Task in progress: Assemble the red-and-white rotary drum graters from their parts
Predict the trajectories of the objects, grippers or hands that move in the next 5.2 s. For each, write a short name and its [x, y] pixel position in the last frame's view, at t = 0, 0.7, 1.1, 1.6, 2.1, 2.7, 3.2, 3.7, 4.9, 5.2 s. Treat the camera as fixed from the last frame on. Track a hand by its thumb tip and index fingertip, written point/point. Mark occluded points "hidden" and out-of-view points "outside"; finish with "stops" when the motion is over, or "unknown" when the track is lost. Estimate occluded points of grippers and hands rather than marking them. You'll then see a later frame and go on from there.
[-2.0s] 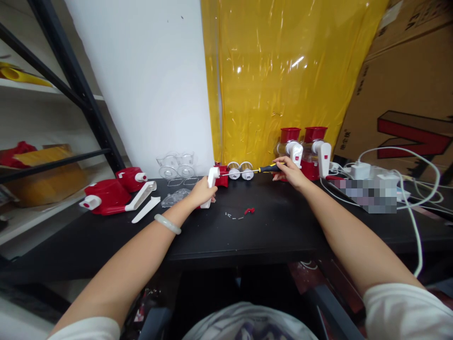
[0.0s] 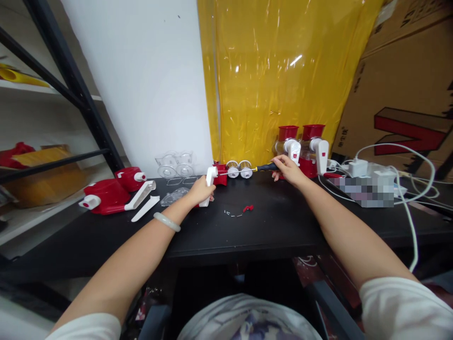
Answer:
right hand: [272, 159]/[273, 162] [271, 162]/[274, 160] [271, 160]/[275, 166] [270, 162]/[274, 163] [271, 161]/[274, 161] [271, 168]/[271, 163] [271, 168]/[270, 160] [272, 164]/[271, 161] [273, 157]/[276, 168] [273, 161]/[276, 159]

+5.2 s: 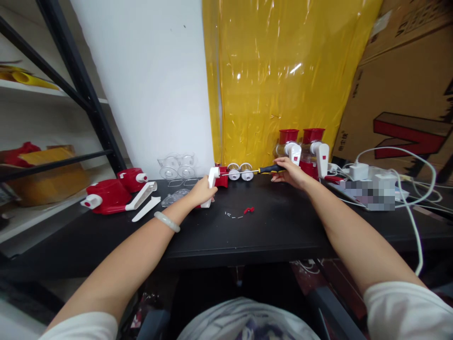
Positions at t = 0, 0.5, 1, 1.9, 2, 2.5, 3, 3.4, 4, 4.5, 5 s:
right hand: [274, 163]/[276, 161] [272, 166]/[274, 161] [270, 165]/[272, 164] [271, 163]/[276, 165] [270, 166]/[276, 161] [269, 171]/[273, 166] [269, 167]/[274, 170] [271, 162]/[276, 169] [268, 171]/[274, 166] [268, 168]/[274, 171] [270, 164]/[276, 164]

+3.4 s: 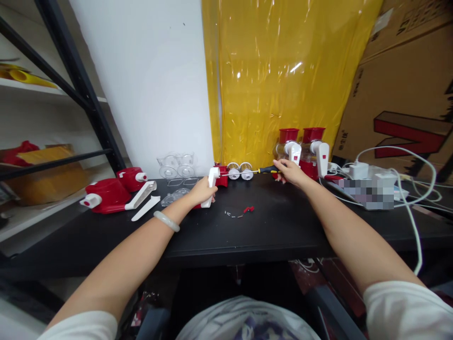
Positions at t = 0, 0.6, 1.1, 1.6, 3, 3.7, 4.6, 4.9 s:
right hand: [271, 161]/[276, 169] [269, 171]/[274, 166] [269, 167]/[274, 170] [270, 164]/[277, 164] [270, 166]/[275, 167] [271, 165]/[277, 171] [272, 168]/[275, 166] [272, 164]/[279, 170]

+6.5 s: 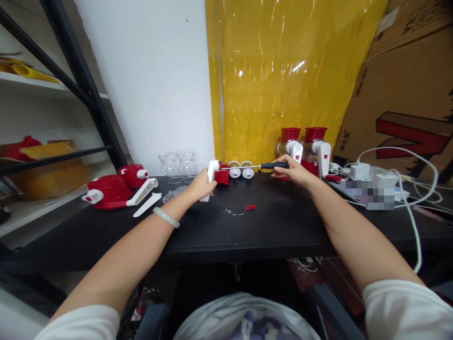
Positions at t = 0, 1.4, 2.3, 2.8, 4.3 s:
right hand: [274, 169]/[278, 163] [273, 162]/[277, 165] [271, 165]/[276, 168] [271, 164]/[274, 169] [272, 163]/[274, 174]

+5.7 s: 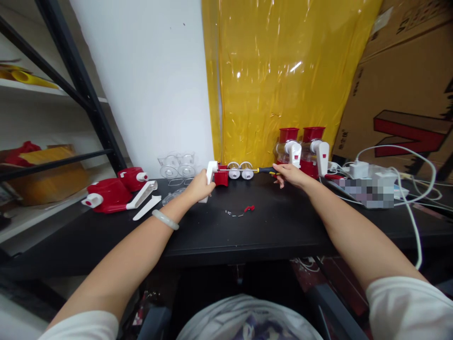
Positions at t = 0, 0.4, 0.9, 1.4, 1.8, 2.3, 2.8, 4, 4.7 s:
right hand: [272, 165]/[275, 174] [270, 170]/[274, 163] [269, 168]/[273, 167] [271, 163]/[275, 174] [272, 167]/[276, 161] [272, 165]/[275, 165] [271, 163]/[278, 173] [266, 176]/[271, 166] [266, 181]/[270, 180]

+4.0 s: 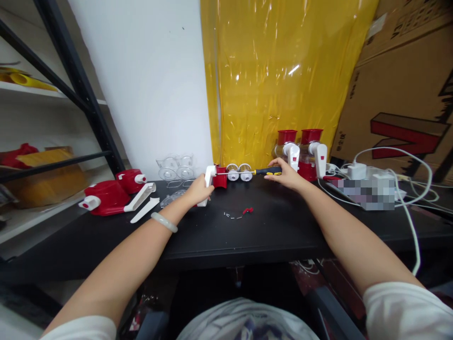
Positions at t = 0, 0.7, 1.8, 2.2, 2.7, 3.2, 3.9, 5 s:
black and yellow screwdriver: [254, 172] [255, 177] [254, 180] [255, 183] [256, 185] [256, 185] [252, 179] [255, 175]
right hand: [265, 178]/[270, 168] [264, 183]/[269, 182] [262, 186]/[265, 184] [260, 191]/[267, 190] [260, 195]/[269, 194] [261, 195]/[269, 195] [256, 185]/[261, 180] [262, 179]/[267, 176]

